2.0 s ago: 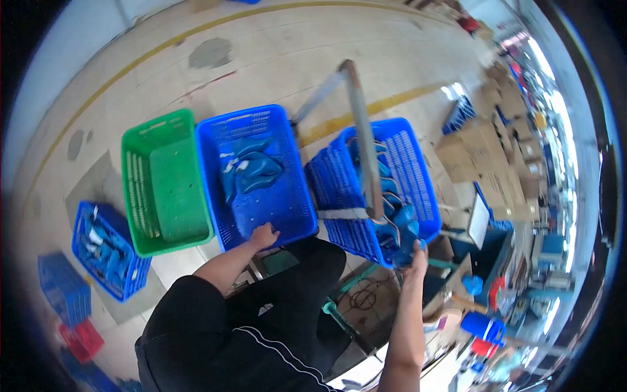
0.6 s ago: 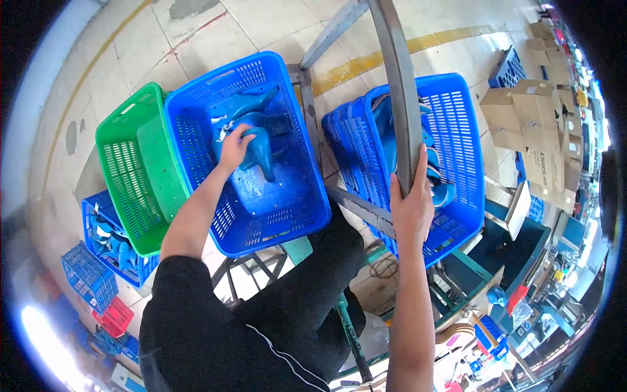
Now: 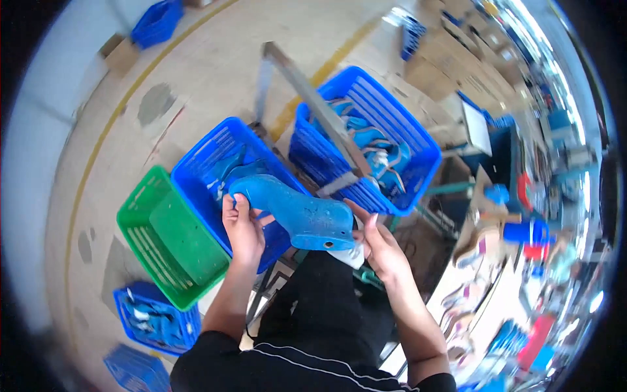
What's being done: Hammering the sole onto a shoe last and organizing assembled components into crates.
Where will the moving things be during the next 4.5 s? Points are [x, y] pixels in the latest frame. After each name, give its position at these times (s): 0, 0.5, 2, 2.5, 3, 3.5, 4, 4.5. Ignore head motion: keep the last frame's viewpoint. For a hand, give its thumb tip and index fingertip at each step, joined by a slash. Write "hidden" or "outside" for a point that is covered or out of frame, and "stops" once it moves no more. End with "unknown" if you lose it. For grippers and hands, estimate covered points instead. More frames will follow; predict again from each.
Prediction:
blue shoe last: [294, 211] [431, 302] [452, 313] [450, 311] [438, 302] [438, 304] [441, 309] [433, 316]
tan sole with grey shank: [460, 293] [460, 293] [460, 293] [460, 293] [460, 293] [462, 292] [477, 296] [433, 300]
left hand: [237, 194]/[243, 196] [402, 257]/[404, 243] [437, 315]/[446, 269] [436, 319]/[447, 276] [423, 290]/[430, 260] [417, 288]/[424, 260] [421, 283]/[428, 263] [415, 289]/[423, 268]
right hand: [370, 215]/[350, 208] [439, 322]/[449, 301] [425, 321]/[442, 316] [429, 319]/[445, 315] [429, 320]/[441, 312] [440, 299]/[450, 295] [479, 337]/[482, 332] [450, 320]/[456, 309]

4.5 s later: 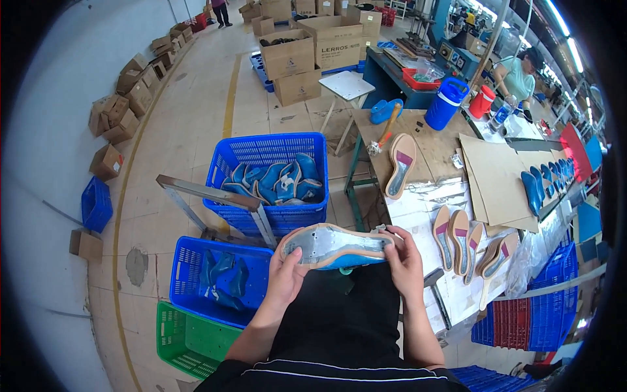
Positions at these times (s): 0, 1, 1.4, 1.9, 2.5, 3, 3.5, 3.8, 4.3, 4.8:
tan sole with grey shank: [336, 244] [350, 242] [348, 241] [351, 244] [354, 241] [354, 241] [354, 238] [344, 239] [340, 249] [352, 249]
left hand: [300, 250]/[302, 230] [310, 271]/[334, 247] [310, 271]/[333, 248] [308, 274]/[333, 252] [307, 276]/[340, 255] [306, 277]/[337, 256] [306, 274]/[340, 253] [310, 280]/[337, 256] [321, 290]/[336, 260] [333, 290]/[352, 257]
right hand: [388, 243]/[387, 229] [374, 264]/[381, 237] [375, 263]/[379, 237] [391, 247]/[376, 240] [391, 250]/[377, 245] [407, 245]/[384, 232] [416, 236]/[396, 218] [351, 260]/[357, 221] [338, 270]/[346, 236] [431, 221]/[414, 208]

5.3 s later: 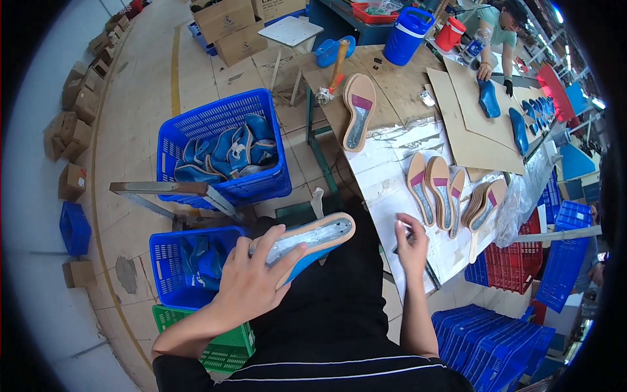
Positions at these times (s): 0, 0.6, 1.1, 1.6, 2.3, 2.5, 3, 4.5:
black hammer: [409, 235] [415, 254] [382, 232] [402, 220] [420, 190] [426, 175] [386, 199] [415, 236]
left hand: [284, 281]/[305, 247] [288, 275]/[306, 247] [288, 273]/[308, 244] [290, 267]/[304, 247] [291, 272]/[307, 246] [290, 274]/[307, 248] [291, 274]/[309, 245] [279, 264]/[303, 241]
right hand: [398, 226]/[400, 218] [413, 260]/[418, 261] [373, 250]/[383, 248] [387, 239]/[393, 244] [407, 199]/[409, 222] [414, 184]/[412, 214] [380, 211]/[398, 226] [398, 242]/[402, 255]

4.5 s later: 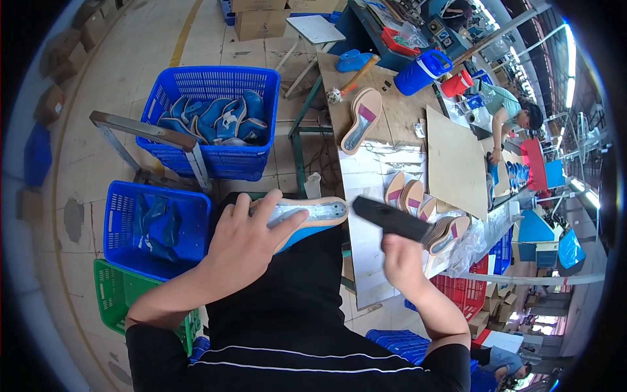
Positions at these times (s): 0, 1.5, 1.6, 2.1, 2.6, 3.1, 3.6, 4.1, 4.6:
blue shoe last: [299, 221] [283, 214] [284, 214] [281, 249] [253, 254] [262, 199] [162, 114] hidden hidden
tan sole with grey shank: [299, 212] [285, 207] [286, 207] [262, 226] [199, 194] hidden hidden hidden hidden
black hammer: [394, 235] [379, 258] stops
blue shoe last: hidden [158, 248] [158, 248] [158, 248] [158, 248] [158, 248] [158, 248] [158, 248] [154, 218]
left hand: [268, 233]/[301, 214] [238, 227]/[227, 199] [239, 226]/[229, 201] [239, 261]/[206, 231] [206, 210]/[213, 200] [212, 216]/[214, 218] [203, 254]/[204, 254] [200, 223]/[189, 221] [190, 220]/[190, 217]
right hand: [388, 232]/[384, 246] [361, 236]/[371, 226] [354, 233]/[368, 218] [324, 256]/[321, 221] [308, 314]/[293, 251] [267, 193]/[266, 190] [175, 107]/[187, 88] [170, 142]/[168, 120] [163, 143]/[161, 120]

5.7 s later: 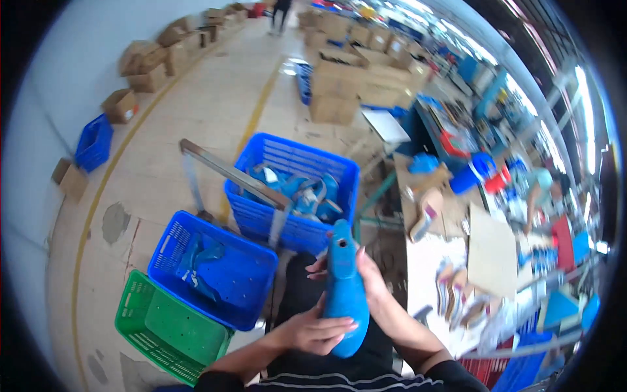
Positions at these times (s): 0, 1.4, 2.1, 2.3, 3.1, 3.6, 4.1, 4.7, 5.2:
blue shoe last: [345, 291] [387, 289] [380, 274] [381, 272] [383, 274] [379, 274] [372, 261] [390, 271] [398, 281]
tan sole with grey shank: [441, 286] [441, 286] [441, 286] [441, 286] [441, 286] [449, 283] [382, 283] [367, 272] [383, 273]
left hand: [336, 336]/[333, 339] [338, 277]/[342, 266] [343, 260]/[346, 255] [344, 260]/[347, 255] [340, 262]/[347, 256] [335, 258]/[339, 252] [334, 251]/[337, 243] [344, 234]/[332, 249] [380, 265]/[376, 236]
right hand: [364, 247]/[327, 238] [414, 292]/[401, 287] [445, 300]/[455, 296] [447, 310]/[455, 302] [465, 304]/[470, 299] [447, 300]/[448, 297] [414, 280]/[411, 279] [398, 296]/[409, 271] [399, 295]/[410, 269]

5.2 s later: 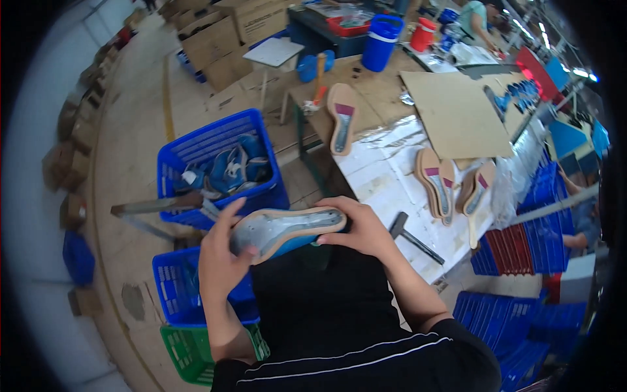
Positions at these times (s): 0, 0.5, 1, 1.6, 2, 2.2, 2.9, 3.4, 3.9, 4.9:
black hammer: [415, 240] [415, 240] [415, 240] [415, 240] [415, 240] [415, 240] [415, 240] [415, 240] [415, 240] [397, 233]
blue shoe last: [289, 241] [287, 242] [288, 243] [292, 240] [290, 240] [288, 241] [288, 241] [291, 242] [292, 247] [300, 248]
tan sole with grey shank: [287, 228] [286, 232] [284, 237] [286, 238] [284, 237] [284, 237] [284, 237] [285, 239] [290, 241] [298, 240]
left hand: [257, 235]/[237, 205] [265, 271]/[268, 225] [258, 276]/[270, 244] [259, 279]/[271, 246] [261, 280]/[272, 247] [264, 280]/[272, 247] [263, 280]/[272, 249] [265, 281]/[274, 248] [273, 286]/[278, 254] [301, 284]/[281, 259]
right hand: [321, 244]/[319, 206] [345, 211]/[326, 205] [337, 221]/[323, 210] [347, 207]/[325, 202] [341, 216]/[321, 208] [340, 219]/[321, 210] [338, 221]/[322, 212] [344, 208]/[321, 205] [370, 205]/[366, 194] [400, 238]/[397, 244]

